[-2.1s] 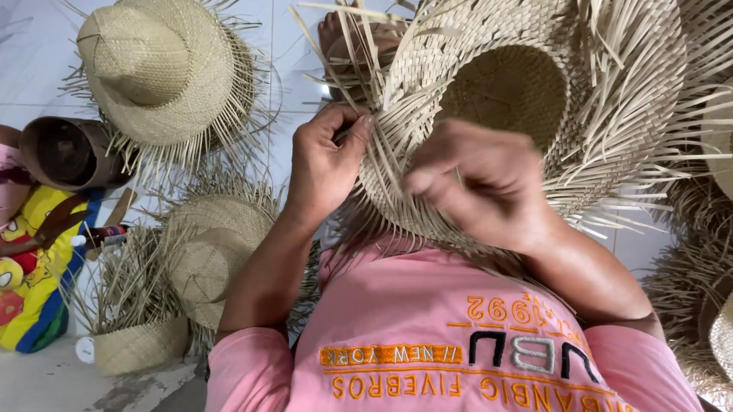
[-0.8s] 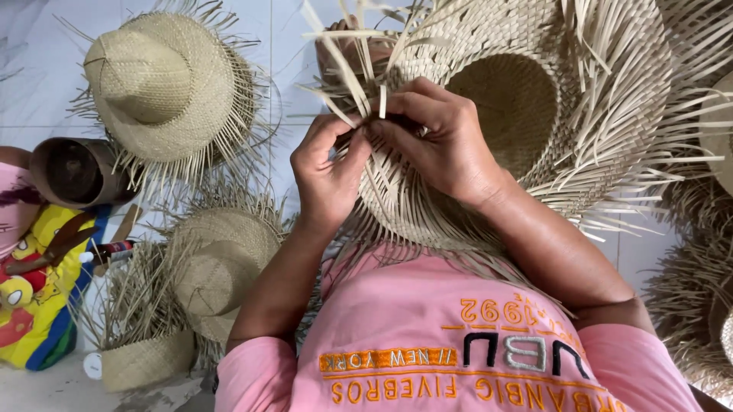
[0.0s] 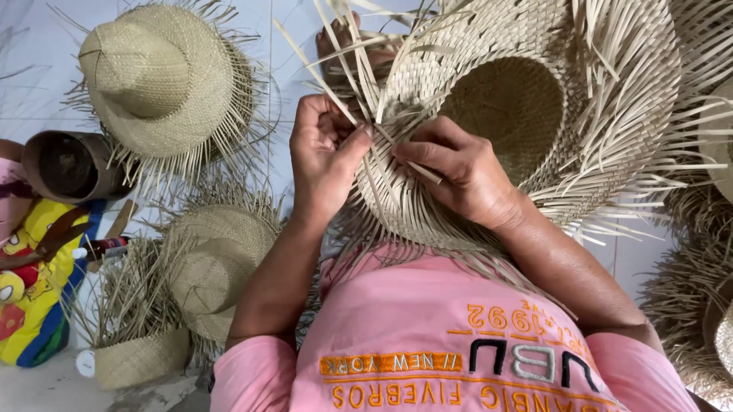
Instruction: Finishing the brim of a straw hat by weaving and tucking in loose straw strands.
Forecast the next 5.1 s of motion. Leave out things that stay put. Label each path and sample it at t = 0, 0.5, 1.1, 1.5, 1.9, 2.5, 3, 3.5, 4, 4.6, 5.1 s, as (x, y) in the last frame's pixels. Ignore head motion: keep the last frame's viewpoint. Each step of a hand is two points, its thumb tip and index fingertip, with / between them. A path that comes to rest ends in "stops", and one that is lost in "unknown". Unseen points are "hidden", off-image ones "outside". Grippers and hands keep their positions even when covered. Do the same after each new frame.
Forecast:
unfinished straw hat with loose strands: (504, 117) (494, 115) (485, 124) (502, 122) (508, 122) (511, 122) (511, 123) (509, 123) (508, 123) (500, 126) (505, 122)
left hand: (368, 132)/(351, 110) (382, 134)/(386, 147) (378, 149)/(374, 160) (377, 151)/(365, 144) (377, 154)/(362, 144) (382, 150)/(369, 140) (372, 143)/(379, 135) (371, 158)/(362, 152) (350, 154)/(356, 156) (354, 162)/(360, 162) (361, 166)/(362, 160)
right hand: (405, 161)/(394, 153) (452, 271)/(453, 269) (363, 226)/(382, 219) (387, 154)/(391, 130) (387, 153)/(388, 124) (391, 154)/(387, 128) (384, 159)/(384, 126) (375, 171)/(388, 153) (376, 171)/(380, 164) (383, 167)/(383, 162) (393, 140)/(396, 134)

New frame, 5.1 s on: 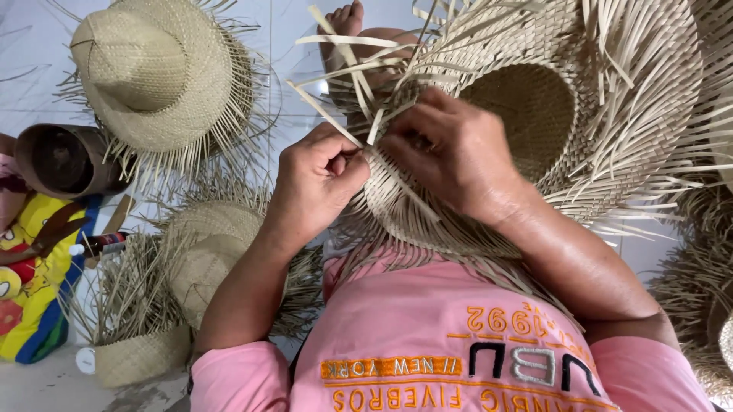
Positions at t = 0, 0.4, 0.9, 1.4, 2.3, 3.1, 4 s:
unfinished straw hat with loose strands: (513, 124) (516, 125) (509, 126) (511, 128) (528, 127) stops
left hand: (364, 166)/(366, 160) (365, 165)/(365, 160) (367, 168)/(374, 152) (365, 156)/(373, 153) (375, 155)/(374, 139) (376, 155)/(373, 159) (386, 150)/(382, 140)
right hand: (398, 140)/(401, 134) (400, 163)/(398, 148) (389, 188)/(378, 170) (391, 176)/(397, 175) (404, 144)/(391, 131) (412, 171)/(419, 175) (413, 129)/(398, 120)

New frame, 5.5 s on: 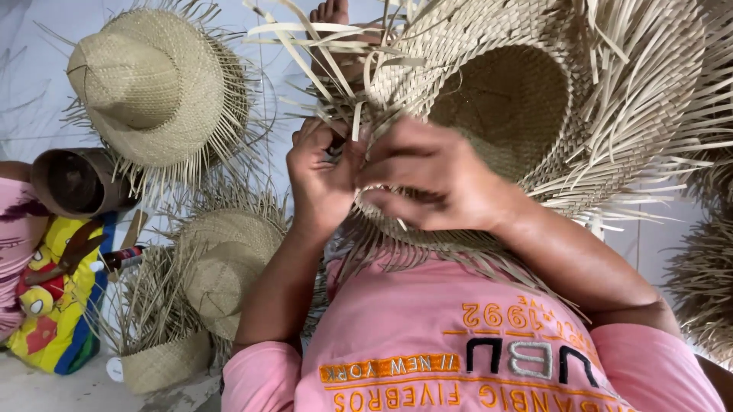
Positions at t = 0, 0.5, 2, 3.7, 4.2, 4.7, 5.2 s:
unfinished straw hat with loose strands: (502, 112) (497, 122) (492, 123) (482, 127) (483, 130) (480, 130) (482, 120)
left hand: (366, 126)/(366, 144) (235, 46)/(236, 49) (365, 148)/(353, 162) (359, 143)/(356, 153) (351, 147)/(346, 154) (369, 165)/(361, 149) (377, 173)/(353, 162)
right hand: (372, 189)/(366, 185) (367, 191)/(364, 184) (459, 129)/(443, 142) unknown

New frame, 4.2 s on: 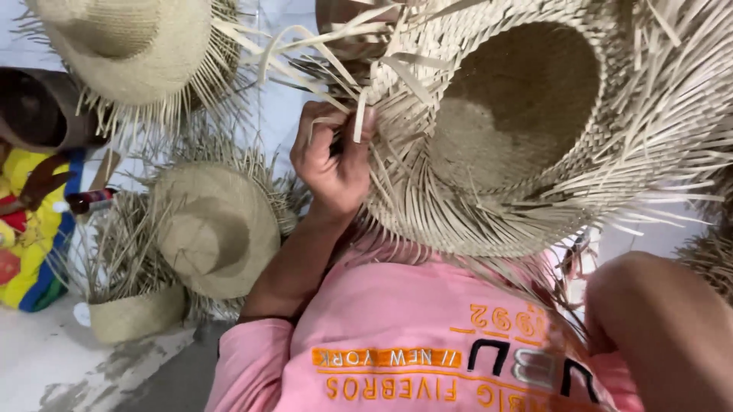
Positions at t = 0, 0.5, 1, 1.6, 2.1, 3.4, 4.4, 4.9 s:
unfinished straw hat with loose strands: (518, 106) (515, 106) (513, 96) (529, 82) (531, 89) (530, 87) (537, 89) (537, 89)
left hand: (368, 112)/(361, 120) (386, 134)/(379, 115) (393, 144)/(368, 129) (385, 135)/(370, 115) (384, 110)/(374, 122) (361, 144)/(369, 136) (368, 142)/(369, 135) (373, 135)/(379, 123)

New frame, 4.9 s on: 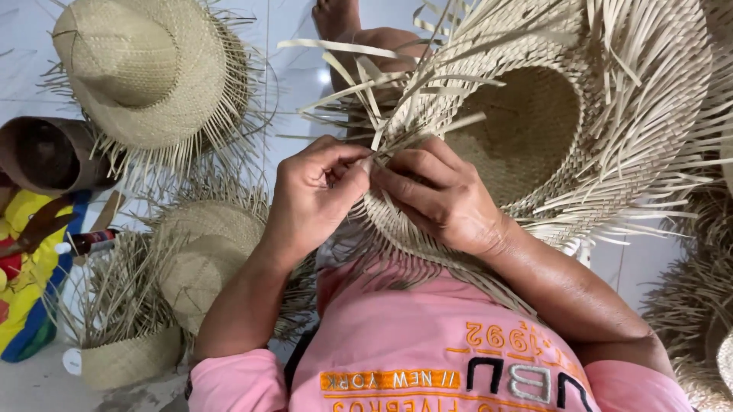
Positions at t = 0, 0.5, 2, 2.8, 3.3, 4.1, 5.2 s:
left hand: (370, 171)/(375, 160) (367, 158)/(373, 160) (382, 165)/(378, 168) (381, 159)/(376, 150) (385, 160)/(377, 141) (381, 144)/(365, 125) (390, 127)/(388, 142)
right hand: (387, 190)/(376, 177) (396, 188)/(394, 193) (413, 176)/(416, 181) (456, 168)/(434, 171) (401, 157)/(389, 136) (411, 178)/(409, 169) (371, 231)/(366, 223)

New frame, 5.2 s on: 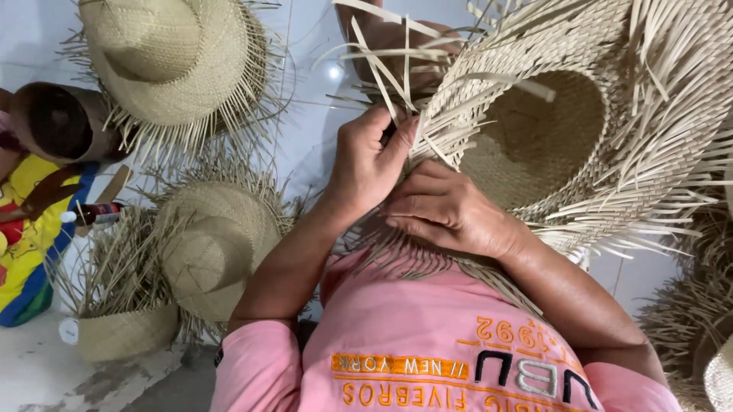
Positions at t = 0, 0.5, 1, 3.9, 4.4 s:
left hand: (421, 116)/(416, 132) (416, 128)/(407, 138) (424, 149)/(406, 126) (409, 135)/(411, 125) (408, 138)/(409, 130)
right hand: (390, 220)/(386, 212) (396, 201)/(396, 193) (395, 193)/(393, 189) unknown

